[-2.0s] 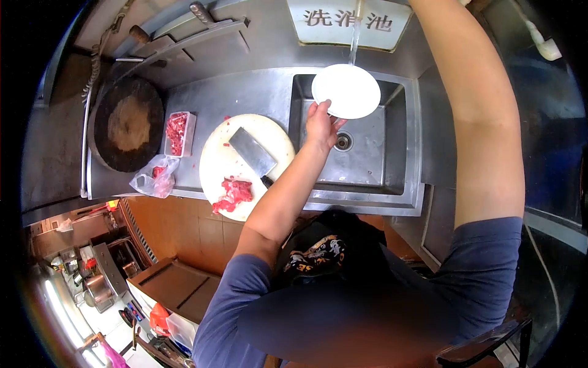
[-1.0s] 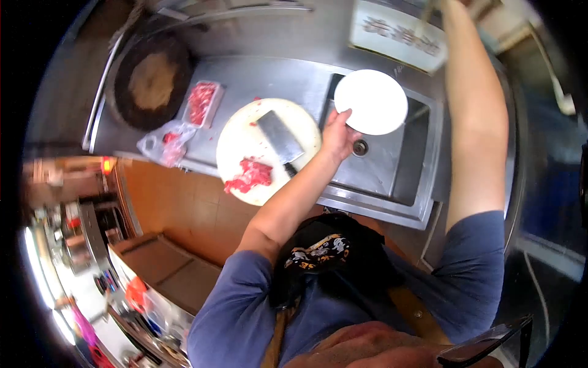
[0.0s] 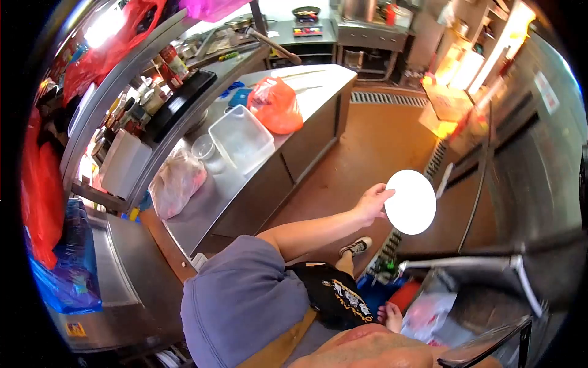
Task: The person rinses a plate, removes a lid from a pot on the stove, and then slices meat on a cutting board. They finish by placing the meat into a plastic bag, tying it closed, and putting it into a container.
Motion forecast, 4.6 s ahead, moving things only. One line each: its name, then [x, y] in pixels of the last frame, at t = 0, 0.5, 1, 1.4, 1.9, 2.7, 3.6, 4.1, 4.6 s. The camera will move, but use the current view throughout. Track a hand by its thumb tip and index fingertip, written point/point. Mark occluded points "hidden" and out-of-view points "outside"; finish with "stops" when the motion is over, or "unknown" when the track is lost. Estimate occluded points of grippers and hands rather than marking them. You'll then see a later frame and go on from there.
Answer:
white bowl: [410, 201] [376, 76] [349, 37] [328, 22] [305, 5] [298, 2] [238, 64] [188, 96] [164, 139]
left hand: [393, 190]/[393, 189] [360, 77]/[362, 79] [339, 37]/[339, 41] [323, 22]/[321, 25] [301, 6]/[300, 8] [301, 2]/[292, 1] [243, 63]/[241, 71] [192, 96]/[191, 100] [166, 136]/[164, 142]
right hand: [388, 305]/[386, 303] [429, 127]/[427, 127] [421, 140]/[422, 143] [417, 80]/[417, 82] [388, 64]/[388, 65] [356, 41]/[356, 44] [302, 48]/[302, 50] [266, 54]/[268, 55] [203, 52]/[204, 53]

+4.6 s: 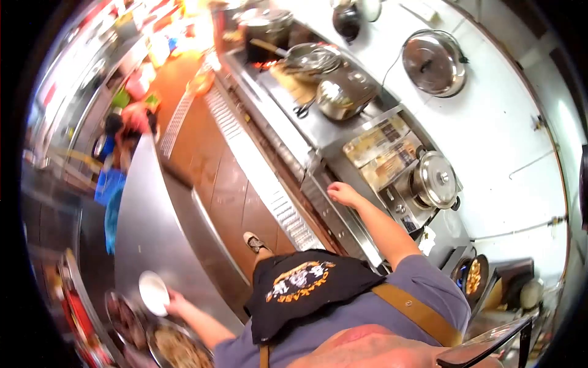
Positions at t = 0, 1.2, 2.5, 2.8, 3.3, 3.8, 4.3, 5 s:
glass lid with red handle: [369, 8] [371, 0] outside outside [327, 22] [303, 168] [393, 274] [475, 276]
left hand: [156, 298]/[154, 294] [173, 158]/[174, 159] [178, 131]/[178, 130] [178, 143]/[178, 142] [228, 55]/[230, 56] [323, 133]/[319, 143] [398, 277]/[412, 268] [479, 286]/[485, 278]
right hand: [328, 192]/[328, 191] outside outside outside [339, 2]/outside [321, 152]/[322, 146] [346, 327]/[355, 328] [325, 359]/[324, 358]

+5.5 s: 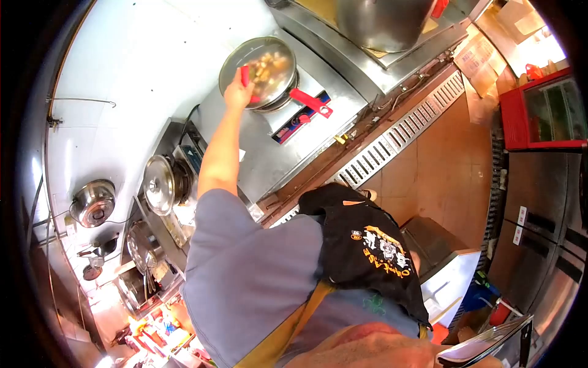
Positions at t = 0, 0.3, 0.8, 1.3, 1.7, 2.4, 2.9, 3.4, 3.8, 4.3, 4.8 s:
left hand: [254, 83]/[240, 69] [249, 82]/[234, 70] [237, 75]/[224, 81] [422, 91]/[414, 89] [520, 134]/[516, 134] [493, 314]/[491, 314] [485, 349]/[484, 348] [489, 361]/[493, 355] [486, 359]/[492, 354] [488, 362]/[491, 358] [507, 338]/[508, 335]
right hand: [403, 252]/[402, 253] [446, 212]/[445, 214] [460, 202]/[459, 202] [483, 227]/[480, 227] [477, 260]/[473, 261] [461, 263]/[460, 261] [443, 358]/[443, 356] outside [485, 367]/[488, 365] outside outside

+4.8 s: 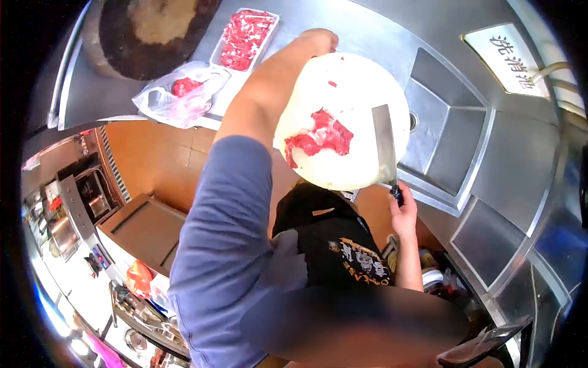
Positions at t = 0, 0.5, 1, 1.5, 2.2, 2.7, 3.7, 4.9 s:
cleaver with black handle: [385, 145] [386, 138] [371, 137] [356, 144] [353, 138] [340, 127] [349, 134] [359, 149]
left hand: [335, 47]/[332, 44] [335, 87]/[338, 84] [291, 100]/[290, 92] [338, 139]/[338, 130] [337, 139]/[339, 131] [338, 136]/[338, 130] [338, 139]/[339, 132] [344, 147]/[347, 141]
right hand: [390, 196]/[395, 185] [389, 187]/[393, 174] [389, 181]/[388, 163] [391, 177]/[387, 164] [389, 172]/[383, 160] [374, 155]/[368, 148] [381, 161]/[375, 152] [388, 182]/[384, 169]

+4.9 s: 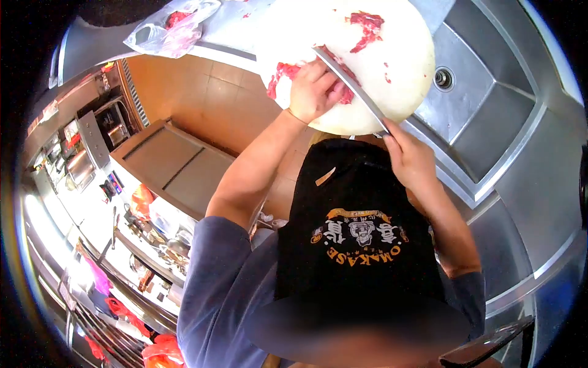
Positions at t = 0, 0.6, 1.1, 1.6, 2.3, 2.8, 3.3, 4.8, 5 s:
cleaver with black handle: [351, 85] [348, 85] [332, 69] [350, 86] [334, 24] [326, 66] [333, 36] [338, 82] [321, 65]
right hand: [385, 136]/[383, 117] [390, 141]/[387, 124] [369, 105]/[366, 96] [390, 139]/[388, 122] [350, 51]/[349, 41] [370, 114]/[367, 98] [353, 60]/[350, 51] [379, 128]/[376, 110] [356, 97]/[353, 85]

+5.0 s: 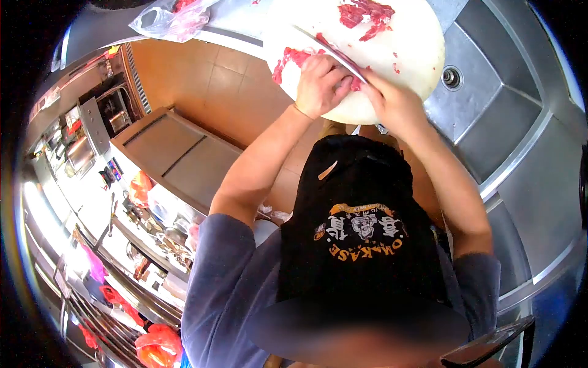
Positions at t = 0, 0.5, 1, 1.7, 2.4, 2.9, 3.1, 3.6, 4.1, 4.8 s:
cleaver with black handle: [331, 52] [370, 50] [329, 59] [351, 80] [330, 23] [324, 61] [350, 80] [350, 80] [346, 81] [370, 46]
left hand: [347, 82]/[349, 74] [347, 86]/[347, 73] [347, 85]/[349, 73] [345, 86]/[345, 76] [347, 89]/[347, 80] [345, 86]/[346, 75] [344, 87]/[346, 77] [344, 89]/[344, 81] [343, 89]/[345, 81] [341, 93]/[343, 84]
right hand: [365, 86]/[362, 74] [393, 89]/[393, 74] [375, 106]/[373, 91] [394, 131]/[390, 111] [346, 44]/[345, 36] [367, 105]/[365, 89] [391, 126]/[386, 108] [384, 117]/[381, 99] [385, 131]/[382, 112] [395, 91]/[396, 75]

